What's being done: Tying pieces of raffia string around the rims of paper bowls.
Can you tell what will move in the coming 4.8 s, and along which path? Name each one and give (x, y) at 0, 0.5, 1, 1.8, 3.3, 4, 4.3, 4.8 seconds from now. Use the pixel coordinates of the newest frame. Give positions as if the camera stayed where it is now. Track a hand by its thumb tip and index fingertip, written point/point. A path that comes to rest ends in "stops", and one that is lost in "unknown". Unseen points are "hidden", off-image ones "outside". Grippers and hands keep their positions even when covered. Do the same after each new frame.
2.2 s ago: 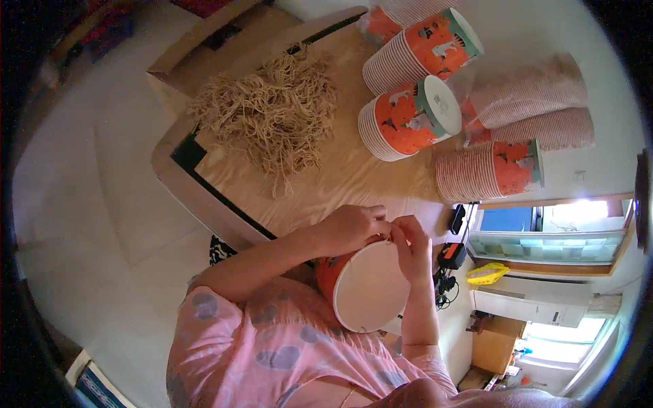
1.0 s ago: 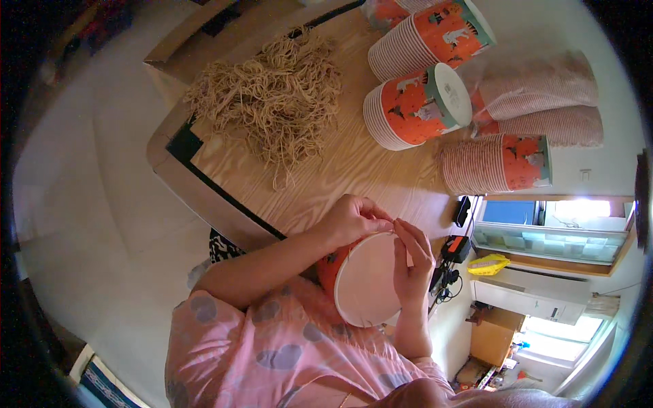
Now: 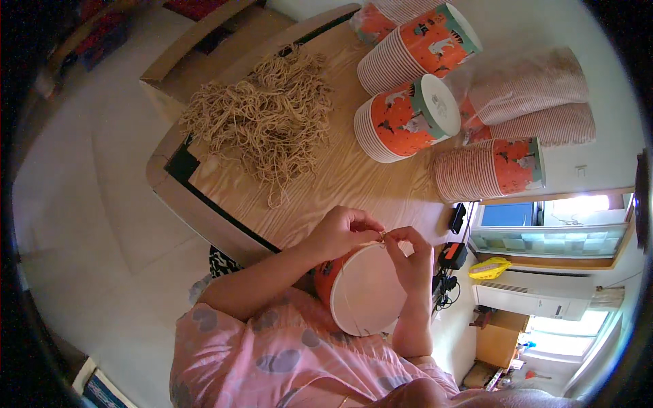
left hand: (378, 236)/(380, 231) (381, 238)/(380, 232) (381, 237)/(380, 234) (378, 233)/(378, 233) (380, 240)/(378, 235) (378, 233)/(378, 232) (373, 224)/(375, 224) (368, 223)/(371, 222)

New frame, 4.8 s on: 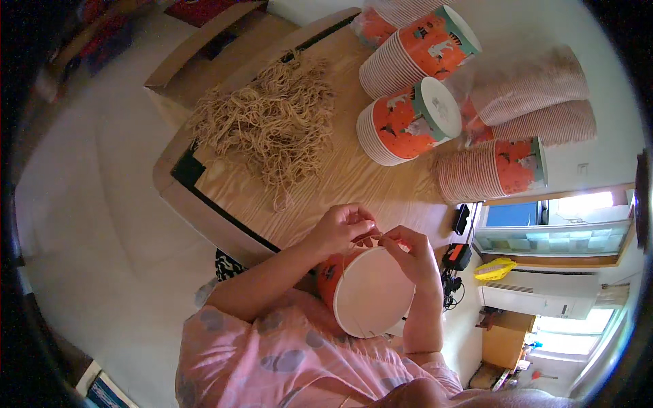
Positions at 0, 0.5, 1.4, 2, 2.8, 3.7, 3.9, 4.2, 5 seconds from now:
piece of raffia string: (370, 241) (373, 243) (368, 243) (365, 241) (362, 241) (363, 242) (363, 241) (364, 241) (356, 246)
left hand: (372, 226)/(374, 225) (381, 241)/(382, 235) (375, 240)/(374, 236) (372, 234)/(372, 231) (369, 233)/(369, 228) (372, 232)/(366, 230) (375, 236)/(369, 234) (370, 229)/(366, 227) (369, 236)/(365, 233)

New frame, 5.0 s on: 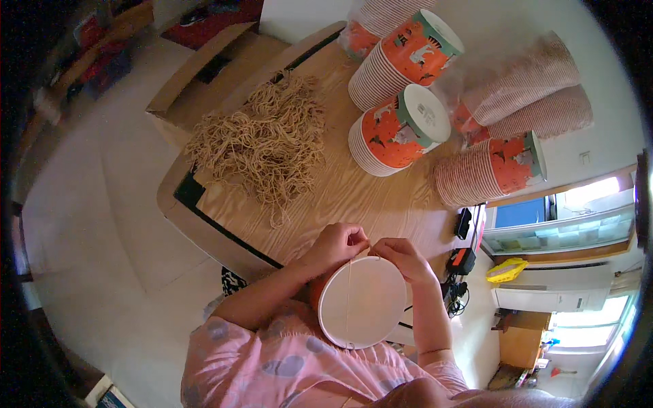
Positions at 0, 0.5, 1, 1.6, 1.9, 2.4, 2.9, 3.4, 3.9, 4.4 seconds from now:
orange patterned paper bowl: (359, 301) (360, 302) (353, 301) (371, 267) (360, 276) (361, 282) (348, 268) (402, 245) (564, 162) (536, 155)
piece of raffia string: (354, 257) (353, 259) (355, 246) (324, 214) (351, 220) (389, 233) (406, 249) (426, 267) hidden hidden
left hand: (367, 246)/(363, 243) (365, 240)/(361, 238) (360, 228)/(357, 228) (321, 207)/(322, 202) (350, 218)/(350, 218) (350, 250)/(347, 215) (324, 252)/(323, 241) (360, 269)/(385, 254) outside outside
right hand: (376, 247)/(373, 255) (375, 250)/(371, 257) (379, 256)/(376, 248) (415, 258)/(416, 244) (407, 273)/(412, 264) (392, 216)/(388, 214) (375, 241)/(373, 231) (439, 265)/(447, 241) (582, 204)/(591, 195) (561, 184)/(564, 171)

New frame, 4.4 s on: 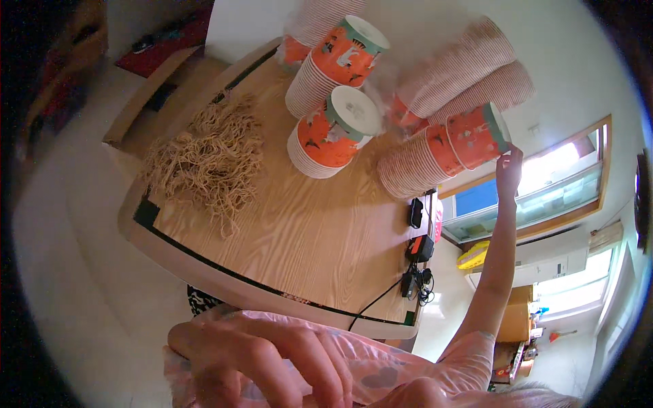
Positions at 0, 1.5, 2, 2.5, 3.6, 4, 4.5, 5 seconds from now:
orange patterned paper bowl: (476, 136) (458, 145) (468, 150) (460, 143) stops
orange patterned paper bowl: (338, 126) (338, 126) (338, 126) (338, 126) (336, 136) (339, 136) (349, 129) (378, 141)
left hand: outside outside/(304, 386) (260, 404)/(301, 366) (288, 215)/(291, 220) (295, 143)/(296, 147) (298, 144)/(297, 150) (306, 136)/(305, 142) (321, 134)/(319, 139)
right hand: (506, 158)/(508, 144) (475, 172)/(489, 148) (474, 187)/(500, 153) (398, 177)/(401, 168) (357, 163)/(354, 163) (358, 162)/(354, 162) (364, 157)/(360, 158) (389, 153)/(382, 149)

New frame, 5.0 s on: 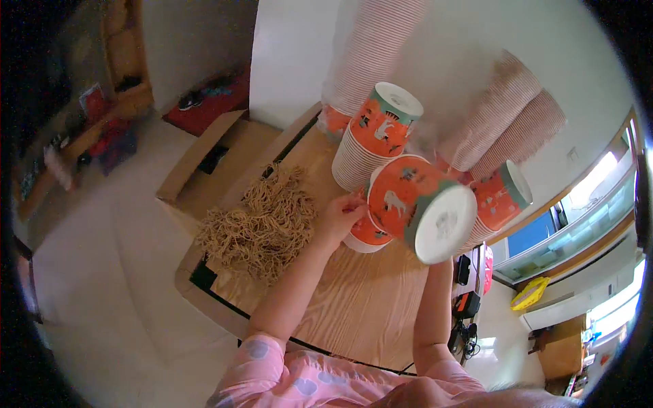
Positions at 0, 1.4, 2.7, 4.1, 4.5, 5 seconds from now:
orange patterned paper bowl: (420, 208) (390, 322) (394, 299) (392, 343) (382, 345) (381, 343)
left hand: (365, 208)/(364, 212) (344, 350)/(362, 306) (363, 323)/(367, 300) (367, 338)/(371, 325) (362, 339)/(370, 327) (357, 338)/(366, 327)
right hand: (432, 218)/(425, 214) (405, 327)/(413, 317) (379, 324)/(382, 315) (390, 344)/(390, 334) (381, 335)/(382, 328) (385, 340)/(382, 331)

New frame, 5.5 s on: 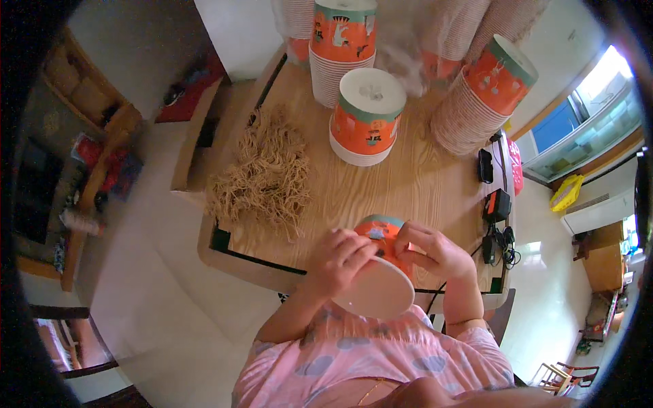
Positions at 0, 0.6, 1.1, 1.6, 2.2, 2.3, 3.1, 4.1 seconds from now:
orange patterned paper bowl: (377, 266) (359, 225) (367, 230) (373, 233) (370, 243) stops
piece of raffia string: hidden hidden hidden hidden (301, 204) (299, 199) (255, 121) (153, 101)
left hand: (366, 262)/(373, 247) (334, 191)/(320, 199) (347, 196)/(339, 200) (301, 204)/(300, 205) (302, 218)/(302, 211) (305, 215)/(306, 207) (242, 90)/(243, 89) unknown
right hand: (402, 258)/(403, 254) (382, 284)/(379, 279) (383, 284)/(375, 274) (409, 256)/(404, 242) (432, 219)/(434, 210) (427, 220)/(430, 208) (421, 256)/(417, 258) (427, 259)/(424, 260)

